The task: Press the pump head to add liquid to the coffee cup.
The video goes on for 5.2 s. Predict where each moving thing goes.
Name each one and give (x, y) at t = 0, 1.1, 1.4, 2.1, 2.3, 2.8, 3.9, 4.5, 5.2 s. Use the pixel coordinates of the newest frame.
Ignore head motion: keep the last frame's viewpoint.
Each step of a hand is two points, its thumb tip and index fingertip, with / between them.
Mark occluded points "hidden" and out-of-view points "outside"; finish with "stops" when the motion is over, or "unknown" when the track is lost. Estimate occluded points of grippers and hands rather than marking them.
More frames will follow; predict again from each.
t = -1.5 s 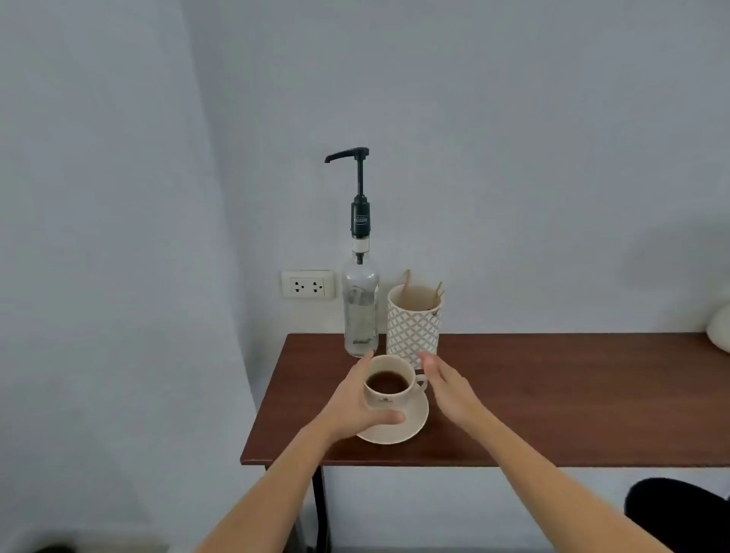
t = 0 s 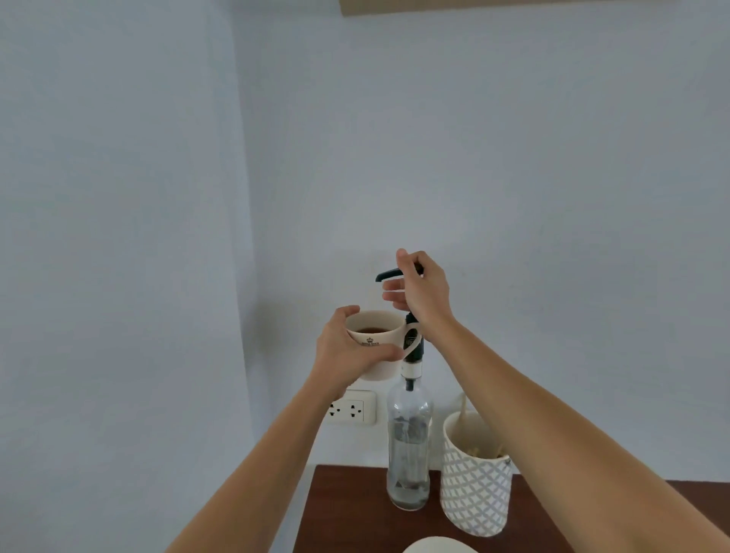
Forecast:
white coffee cup: (376, 341) (373, 337) (373, 338) (377, 336) (375, 337) (375, 338) (375, 339) (376, 340) (379, 378)
dark green pump head: (401, 271) (400, 276) (400, 277) (401, 272) (399, 273) (400, 275) (399, 280) (399, 286) (408, 272)
left hand: (407, 353)/(361, 307) (400, 346)/(361, 305) (400, 346)/(361, 305) (401, 343)/(364, 303) (400, 344)/(363, 305) (401, 346)/(362, 306) (400, 347)/(363, 307) (401, 348)/(363, 309) (407, 397)/(368, 341)
right hand: (402, 251)/(399, 272) (399, 271)/(396, 278) (400, 272)/(396, 280) (402, 265)/(399, 275) (400, 267)/(398, 277) (401, 270)/(397, 279) (405, 275)/(400, 285) (407, 279)/(398, 293) (436, 343)/(423, 355)

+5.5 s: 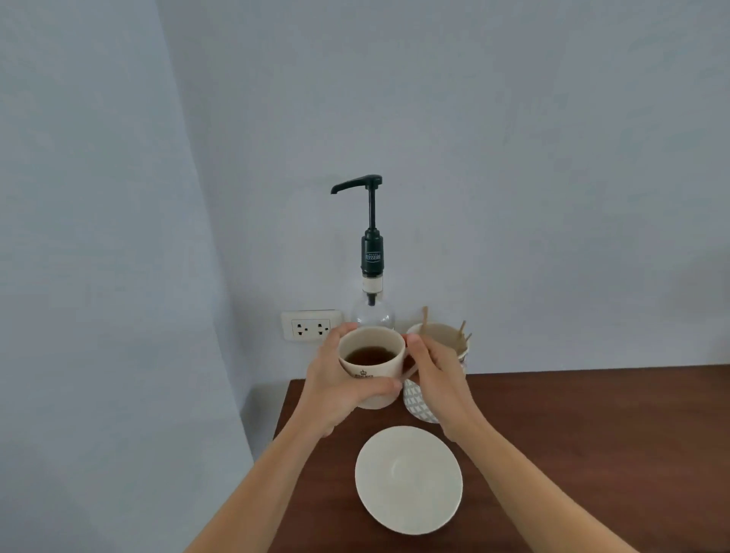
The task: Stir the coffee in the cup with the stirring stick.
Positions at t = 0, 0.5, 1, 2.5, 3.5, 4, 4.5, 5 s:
white coffee cup: (372, 364) (409, 445) (410, 454) stops
wooden stirring stick: hidden hidden hidden (422, 428) (425, 409) (445, 428) (438, 429) (431, 424)
left hand: (399, 392)/(368, 330) (443, 488)/(403, 410) (443, 499)/(391, 410) (433, 484)/(390, 418) (434, 486)/(395, 420) stops
right hand: (413, 335)/(390, 348) (446, 424)/(420, 427) (452, 424)/(433, 409) (423, 399)/(424, 405) (433, 380)/(429, 384) (444, 387)/(441, 390) stops

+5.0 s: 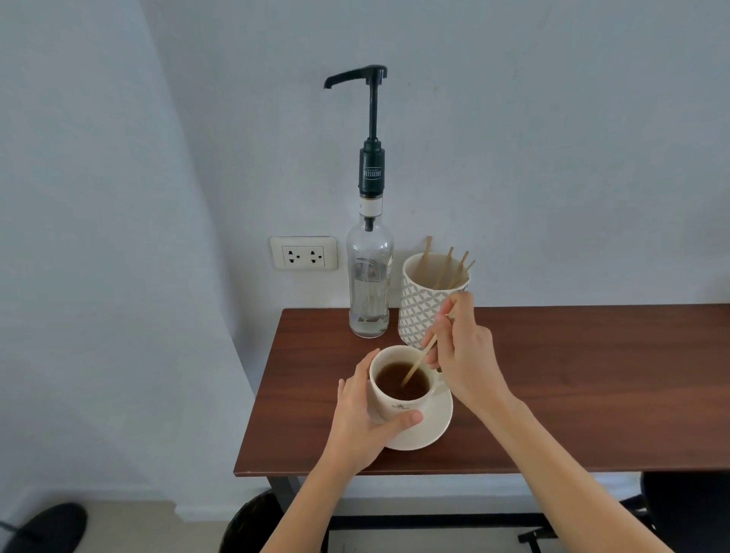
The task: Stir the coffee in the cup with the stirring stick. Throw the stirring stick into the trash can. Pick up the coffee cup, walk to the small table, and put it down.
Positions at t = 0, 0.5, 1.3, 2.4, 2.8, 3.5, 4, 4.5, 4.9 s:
white coffee cup: (401, 382) (401, 382) (401, 382) (401, 382) (401, 382) (401, 382) (406, 402) (415, 432) (390, 451)
white saucer: (416, 424) (416, 424) (416, 424) (416, 424) (416, 424) (416, 424) (405, 423) (413, 453) (390, 469)
wooden stirring stick: (424, 353) (459, 326) (417, 319) (257, 535) (257, 535) hidden hidden hidden hidden
left hand: (428, 409)/(392, 349) (429, 414)/(390, 349) (198, 383)/(187, 363) (174, 351)/(137, 359) (167, 350)/(131, 349) (371, 419)/(362, 381) (370, 434)/(366, 394) (373, 469)/(372, 421) (350, 503)/(330, 439)
right hand: (442, 314)/(439, 315) (491, 300)/(492, 305) (455, 303)/(454, 308) (243, 474)/(254, 461) (181, 473)/(179, 464) (439, 420)/(451, 405) (428, 454)/(445, 439) (438, 479)/(462, 439) (421, 492)/(429, 453)

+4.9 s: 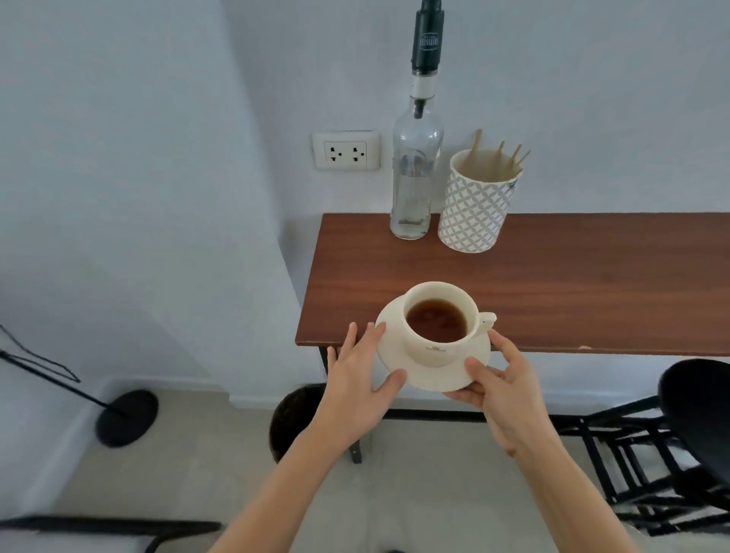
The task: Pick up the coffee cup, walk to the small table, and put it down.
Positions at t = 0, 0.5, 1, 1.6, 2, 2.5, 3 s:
white coffee cup: (439, 323) (222, 390) outside hidden hidden hidden hidden
white saucer: (431, 349) (257, 401) outside hidden hidden hidden outside
left hand: (401, 365)/(381, 316) (204, 474)/(165, 397) unknown
right hand: (462, 362)/(472, 330) (287, 409)/(292, 358) outside unknown

